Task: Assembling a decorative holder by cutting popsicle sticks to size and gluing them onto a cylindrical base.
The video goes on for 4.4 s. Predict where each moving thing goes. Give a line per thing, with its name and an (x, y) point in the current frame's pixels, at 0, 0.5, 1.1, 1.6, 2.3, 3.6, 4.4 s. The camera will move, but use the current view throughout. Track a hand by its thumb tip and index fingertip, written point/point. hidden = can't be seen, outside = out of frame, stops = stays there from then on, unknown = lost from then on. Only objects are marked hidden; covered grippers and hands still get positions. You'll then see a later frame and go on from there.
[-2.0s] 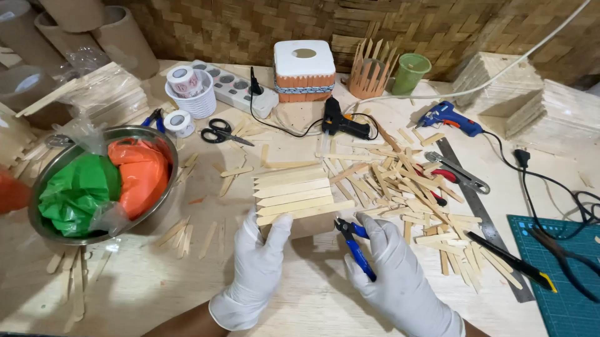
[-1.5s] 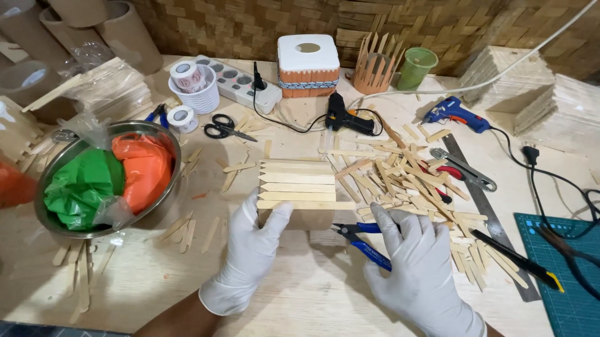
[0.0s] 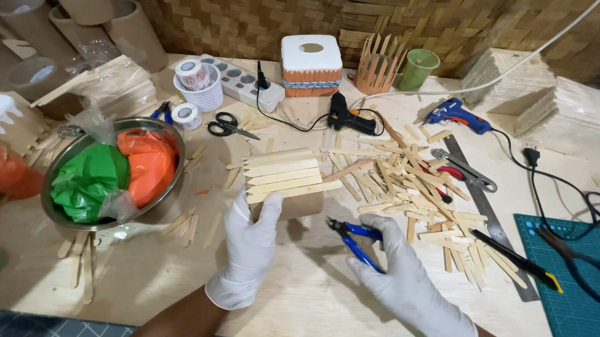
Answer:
cardboard cylinder partly covered with popsicle sticks: (284, 184) (295, 192) (297, 195) (299, 197) (322, 212) (323, 215) (298, 198)
blue-handled flush cutters: (356, 239) (355, 238) (358, 235) (359, 237) (421, 218) (422, 219) (383, 232)
wooden popsicle stick: (295, 192) (308, 208) (312, 212) (314, 215) (335, 235) (335, 238) (311, 213)
left hand: (277, 195)/(270, 173) (289, 211)/(282, 187) (294, 216)/(284, 188) (297, 220)/(289, 197) (317, 237)/(314, 210) (314, 240)/(313, 215) (287, 214)/(282, 189)
right hand: (348, 259)/(363, 222) (359, 256)/(350, 249) (362, 249)/(352, 232) (364, 251)/(353, 240) (383, 236)/(381, 222) (381, 235)/(381, 232) (402, 247)/(360, 237)

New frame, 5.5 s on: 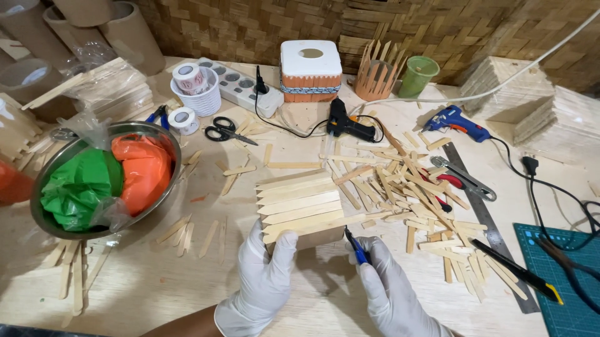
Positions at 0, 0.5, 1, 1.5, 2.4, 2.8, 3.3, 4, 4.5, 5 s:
cardboard cylinder partly covered with popsicle sticks: (301, 209) (303, 211) (303, 210) (305, 209) (282, 184) (277, 178) stops
blue-handled flush cutters: (358, 250) (357, 250) (359, 249) (361, 248) (389, 227) (399, 221) (390, 240) (384, 245) (382, 250) (384, 252)
wooden popsicle stick: (316, 228) (317, 229) (318, 229) (320, 227) (353, 199) (363, 191) (349, 212) (357, 231) stops
left hand: (289, 232)/(284, 204) (291, 233)/(286, 204) (294, 234)/(287, 206) (297, 232)/(290, 204) (301, 207)/(271, 216) (304, 205)/(284, 194) (357, 237)/(354, 207) (349, 236)/(362, 248) (345, 238)/(361, 247) (350, 242)/(353, 259)
right hand: (366, 265)/(348, 245) (365, 264)/(349, 255) (363, 264)/(355, 248) (362, 262)/(362, 258) (392, 241)/(383, 246) (404, 237)/(392, 237) (389, 250)/(395, 246) (395, 255)/(376, 232) (395, 261)/(377, 237) (397, 265)/(382, 240)

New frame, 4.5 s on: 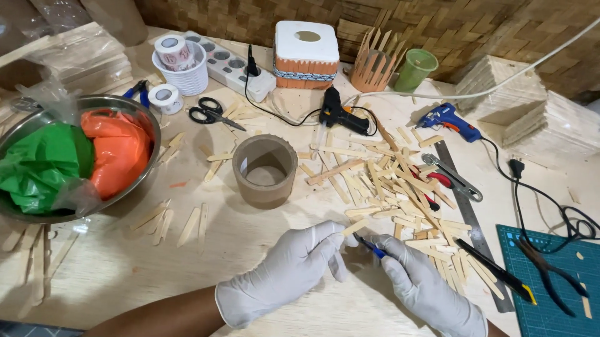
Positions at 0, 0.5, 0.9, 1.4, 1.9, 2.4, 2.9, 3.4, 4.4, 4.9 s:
blue-handled flush cutters: (373, 248) (374, 250) (372, 249) (376, 256) (379, 257) (378, 258) (379, 260) (377, 260) (380, 263) (381, 256)
wooden popsicle stick: (346, 231) (347, 233) (346, 232) (347, 236) (346, 234) (348, 237) (348, 242) (349, 242) (353, 243) (350, 235)
left hand: (338, 237)/(353, 246) (342, 240)/(345, 258) (340, 238)/(346, 255) (341, 240)/(354, 255) (338, 242)/(347, 260) (341, 243)/(346, 265) (341, 247)/(356, 261) (342, 245)/(343, 272) (343, 250)/(357, 263) (342, 238)/(349, 259)
right hand: (386, 261)/(368, 235) (387, 264)/(373, 238) (385, 264)/(376, 240) (377, 265)/(366, 256) (377, 266)/(381, 249) (377, 267)/(367, 242) (379, 267)/(367, 243) (376, 267)/(367, 250) (371, 265)/(370, 267) (373, 263)/(394, 259)

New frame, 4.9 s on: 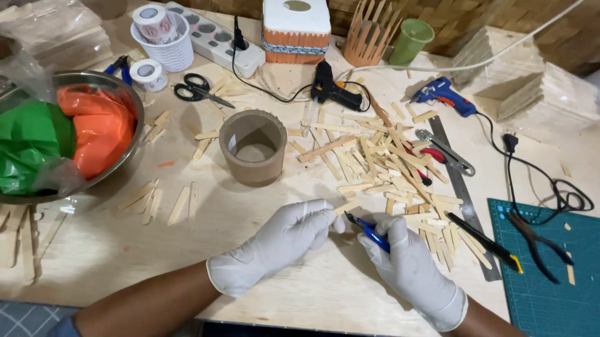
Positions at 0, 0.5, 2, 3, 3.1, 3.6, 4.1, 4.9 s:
blue-handled flush cutters: (370, 232) (421, 176) (364, 197) (360, 211) (360, 210) (359, 206) (358, 210) (355, 208)
wooden popsicle stick: (338, 211) (327, 192) (323, 179) (323, 184) (324, 185) (323, 185) (325, 187) (327, 189)
left hand: (330, 214)/(337, 234) (320, 187)/(330, 206) (317, 187)/(325, 193) (315, 194)/(322, 202) (315, 194)/(321, 203) (317, 193)/(320, 203) (319, 195)/(323, 202) (320, 196)/(328, 198)
right hand: (363, 239)/(384, 234) (411, 181)/(426, 183) (373, 199)/(360, 201) (360, 218)/(360, 206) (361, 216)/(361, 204) (365, 216)/(366, 212) (364, 219)/(363, 218) (360, 218)/(355, 196)

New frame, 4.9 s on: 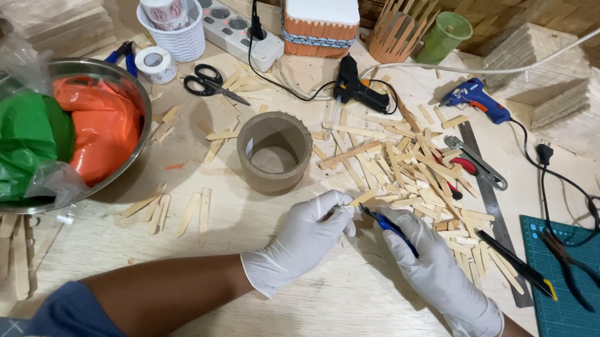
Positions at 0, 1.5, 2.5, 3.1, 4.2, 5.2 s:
blue-handled flush cutters: (384, 224) (384, 223) (382, 220) (382, 226) (417, 221) (411, 214)
wooden popsicle stick: (356, 202) (359, 203) (358, 202) (353, 211) (374, 238) (369, 235)
left hand: (348, 210)/(357, 212) (350, 212)/(360, 211) (348, 208)/(356, 217) (358, 219)/(369, 203) (370, 242)/(367, 255) (365, 237)/(364, 252)
right hand: (391, 235)/(383, 209) (391, 237)/(384, 207) (377, 225)/(381, 220) (374, 229)/(375, 207) (388, 240)/(390, 225) (380, 234)/(383, 216)

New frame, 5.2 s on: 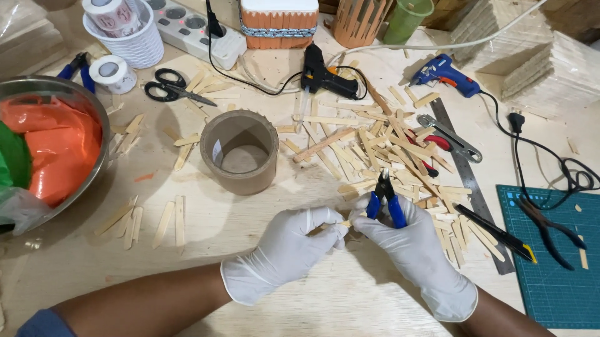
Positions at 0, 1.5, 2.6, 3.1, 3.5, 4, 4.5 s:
blue-handled flush cutters: (385, 199) (384, 245) (344, 298) (415, 201) (379, 231) (386, 302) (400, 248)
wooden popsicle stick: (346, 225) (348, 231) (346, 239) (359, 232) (349, 228) (361, 256) (355, 238)
left hand: (341, 227)/(341, 242) (344, 237)/(343, 239) (336, 248)/(342, 251) (348, 241)/(356, 246) (338, 236)/(347, 249) (346, 254)/(347, 274) (317, 239)/(339, 238)
right hand: (357, 222)/(359, 204) (360, 230)/(371, 230) (361, 279)/(346, 256) (376, 218)/(382, 208) (376, 221)/(367, 218) (395, 267)/(379, 260) (373, 240)/(374, 242)

